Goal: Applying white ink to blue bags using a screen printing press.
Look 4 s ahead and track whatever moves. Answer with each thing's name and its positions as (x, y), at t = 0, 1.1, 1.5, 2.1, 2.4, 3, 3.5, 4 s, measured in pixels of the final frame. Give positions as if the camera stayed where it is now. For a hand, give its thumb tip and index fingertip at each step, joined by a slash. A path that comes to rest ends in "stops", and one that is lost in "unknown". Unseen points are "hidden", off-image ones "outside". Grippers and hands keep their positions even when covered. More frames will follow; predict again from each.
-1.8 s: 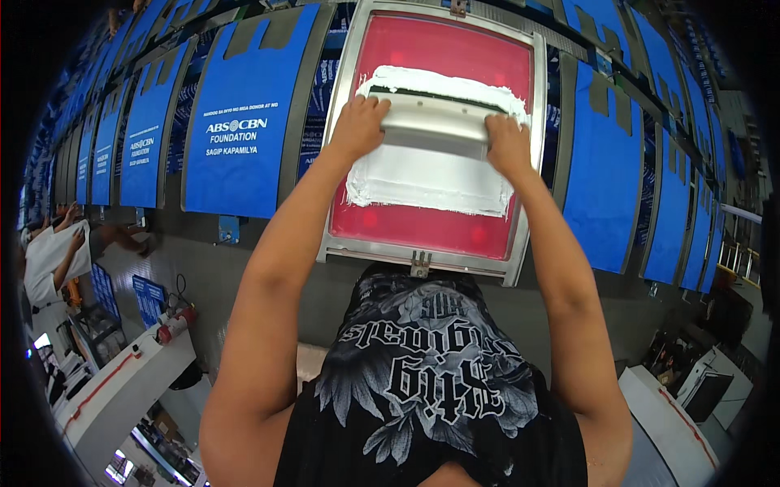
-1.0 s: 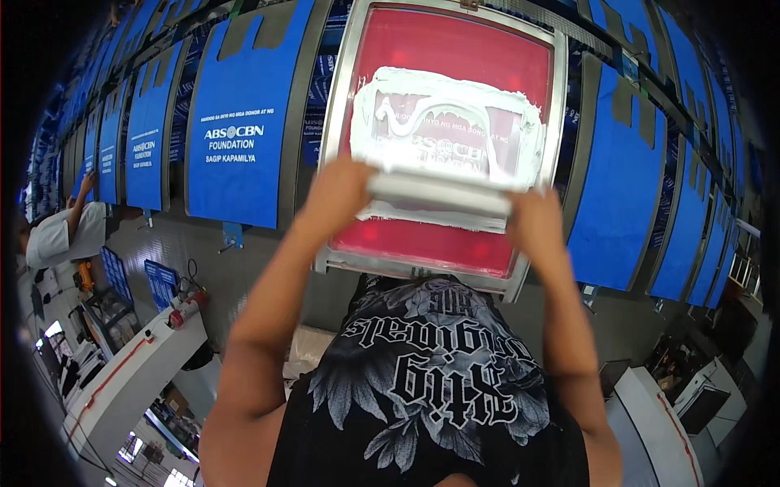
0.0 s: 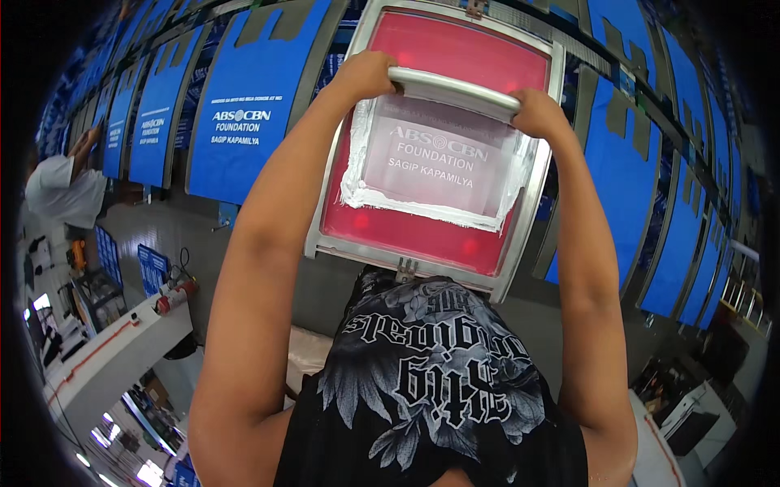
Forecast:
red printing screen with aluminum frame: (439, 144) (440, 137) (436, 153) (490, 173) (485, 176) (479, 178) (483, 185) (486, 170)
metal-handled squeegee: (453, 93) (417, 230) (438, 197) (497, 214) (491, 210) (489, 188) (482, 224) (504, 150)
left hand: (395, 91)/(394, 71) (418, 276)/(411, 292) (405, 265)/(388, 271) (355, 200)/(351, 185) (377, 204)/(374, 190) (376, 183)/(370, 174) (416, 210)/(399, 182) (440, 149)/(447, 134)
right hand: (522, 118)/(510, 103) (471, 259)/(463, 236) (511, 230)/(514, 208) (549, 232)/(552, 218) (550, 238)/(553, 226) (548, 212)/(551, 201) (547, 246)/(550, 231) (557, 184)/(552, 166)

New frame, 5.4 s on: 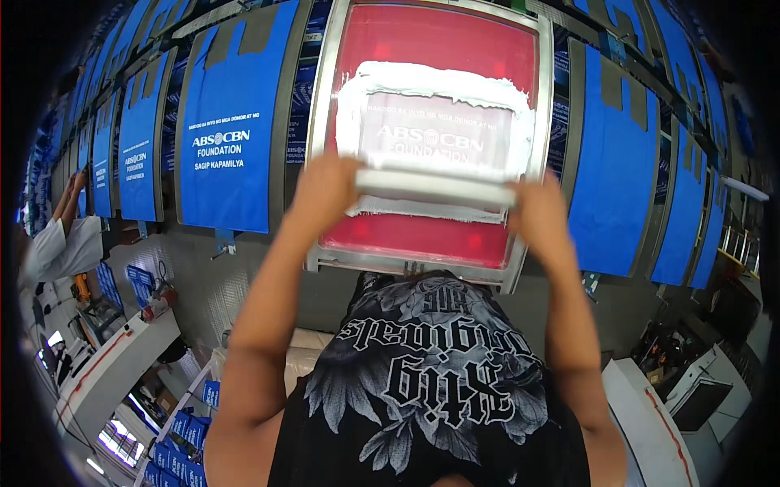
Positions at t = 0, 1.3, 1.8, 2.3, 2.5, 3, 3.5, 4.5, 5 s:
metal-handled squeegee: (435, 189) (438, 67) (425, 133) (423, 207) (426, 206) (440, 104) (429, 190) (428, 233) (439, 59)
left hand: (354, 181)/(365, 164) (399, 256)/(386, 263) (426, 283)/(422, 300) (417, 274)/(407, 285) (404, 265)/(379, 249) (368, 123)/(372, 105) (362, 191)/(366, 176) (361, 219)/(372, 204) (375, 83)/(362, 59)
right hand: (518, 206)/(506, 184) (522, 85)/(508, 69) (494, 157)/(478, 132) (494, 226)/(488, 202) (507, 227)/(500, 207) (516, 134)/(505, 117) (505, 204)/(492, 184) (506, 246)/(493, 220) (530, 87)/(512, 68)

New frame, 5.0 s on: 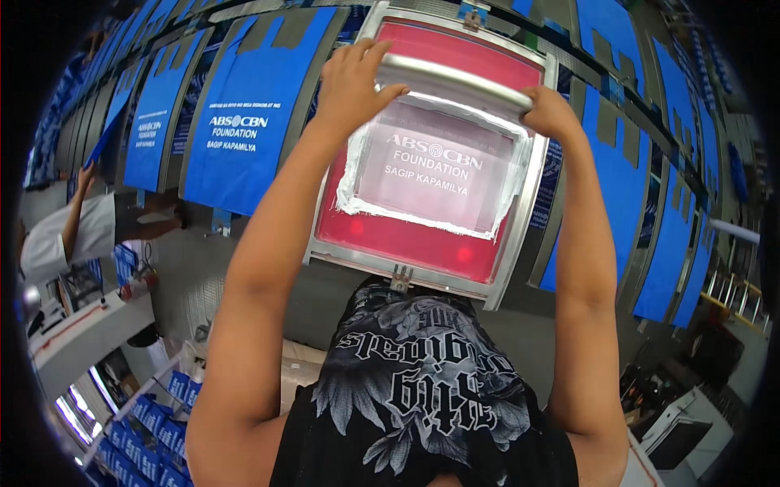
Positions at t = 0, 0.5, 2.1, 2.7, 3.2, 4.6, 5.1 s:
red printing screen with aluminum frame: (436, 151) (444, 150) (576, 217) (586, 214) (589, 225) (603, 224) (603, 224)
metal-handled squeegee: (456, 83) (453, 79) (577, 260) (592, 234) (592, 242) (613, 198) (615, 193)
left hand: (399, 92)/(391, 68) (410, 293)/(405, 308) (481, 243)/(472, 225) (525, 231)/(512, 217) (525, 235)/(507, 217) (577, 197)/(575, 181) (583, 189)/(581, 170)
right hand: (534, 117)/(519, 99) (507, 103)/(492, 82) (617, 286)/(619, 273) (634, 256)/(633, 246) (631, 262)/(631, 250) (637, 232)/(633, 213) (642, 226)/(638, 210)

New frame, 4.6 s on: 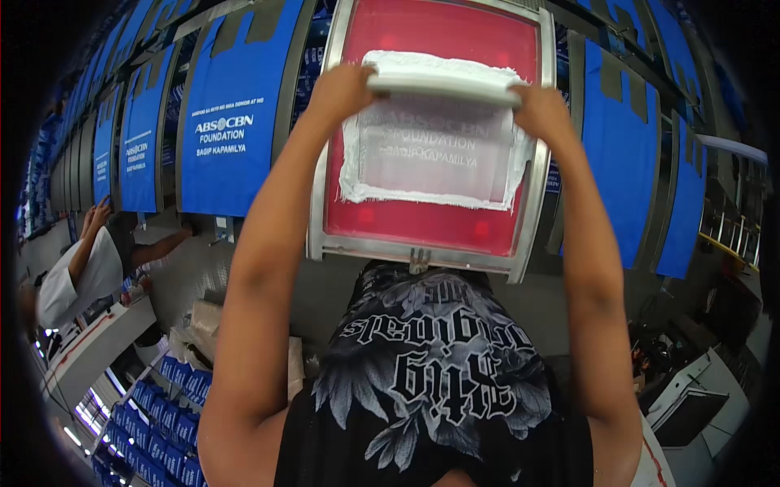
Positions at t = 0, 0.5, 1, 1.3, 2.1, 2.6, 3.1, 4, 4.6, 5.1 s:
red printing screen with aluminum frame: (434, 127) (434, 127) (434, 127) (434, 127) (429, 120) (436, 131) (473, 141) (600, 184) (604, 177) (604, 177)
metal-handled squeegee: (444, 88) (444, 81) (442, 82) (436, 38) (418, 195) (431, 187) (475, 176) (599, 188) (596, 233) (606, 155)
left hand: (372, 105)/(368, 90) (382, 93)/(376, 74) (384, 88)/(379, 71) (374, 104)/(351, 79) (426, 268)/(422, 286) (390, 251)/(379, 251) (330, 187)/(324, 176) (522, 184)/(505, 172) (577, 242)/(579, 219) (568, 156)/(576, 144)
right hand: (519, 125)/(505, 102) (522, 113)/(509, 94) (519, 109)/(506, 92) (529, 66)/(516, 51) (480, 211)/(462, 185) (515, 200)/(515, 178) (555, 191)/(553, 175) (646, 207)/(644, 192) (639, 247)/(638, 230) (636, 181)/(635, 167)

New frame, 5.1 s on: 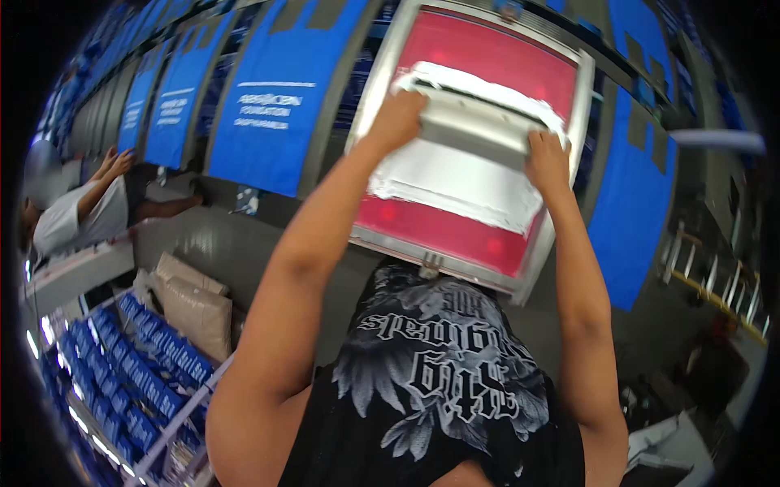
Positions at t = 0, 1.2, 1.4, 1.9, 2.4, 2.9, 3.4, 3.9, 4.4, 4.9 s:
red printing screen with aluminum frame: (469, 144) (462, 144) (458, 147) (452, 147) (277, 105) (288, 105) (292, 118) (296, 105) stops
metal-handled squeegee: (478, 122) (585, 164) (578, 159) (592, 162) (372, 77) (387, 73) (393, 84) (293, 71) (295, 97) (291, 97)
left hand: (417, 123)/(425, 109) (436, 277)/(422, 287) (431, 270)/(407, 274) (346, 174)/(338, 162) (211, 148)/(217, 142) (215, 134)/(221, 128) (220, 135)/(225, 131) (219, 134)/(213, 122) (254, 109)/(257, 91) (251, 105)/(254, 93)
right hand: (538, 160)/(534, 142) (572, 204)/(571, 196) (571, 203)/(569, 193) (577, 206)/(579, 190) (363, 125)/(381, 113) (374, 122)/(389, 116) (374, 127)/(395, 119) (334, 84)/(337, 69) (351, 111)/(345, 96) (350, 110)/(344, 92)

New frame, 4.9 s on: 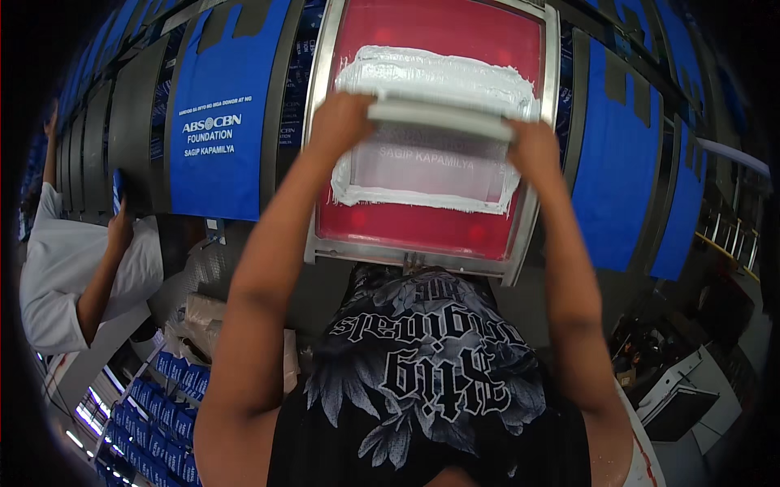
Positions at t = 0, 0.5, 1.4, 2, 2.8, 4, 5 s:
red printing screen with aluminum frame: (431, 124) (431, 124) (431, 124) (431, 124) (426, 114) (592, 178) (576, 173)
metal-handled squeegee: (439, 119) (435, 136) (426, 215) (437, 39) (405, 203) (616, 207) (594, 185)
left hand: (371, 123)/(372, 106) (365, 141)/(368, 124) (356, 200)/(364, 183) (381, 125)/(358, 119) (417, 265)/(411, 284) (518, 217)/(499, 193) (516, 195)/(495, 179)
right hand: (517, 145)/(507, 122) (515, 162)/(503, 139) (506, 224)/(496, 203) (531, 69)/(519, 51) (472, 219)/(457, 196) (661, 250)/(664, 230) (642, 207)/(640, 192)

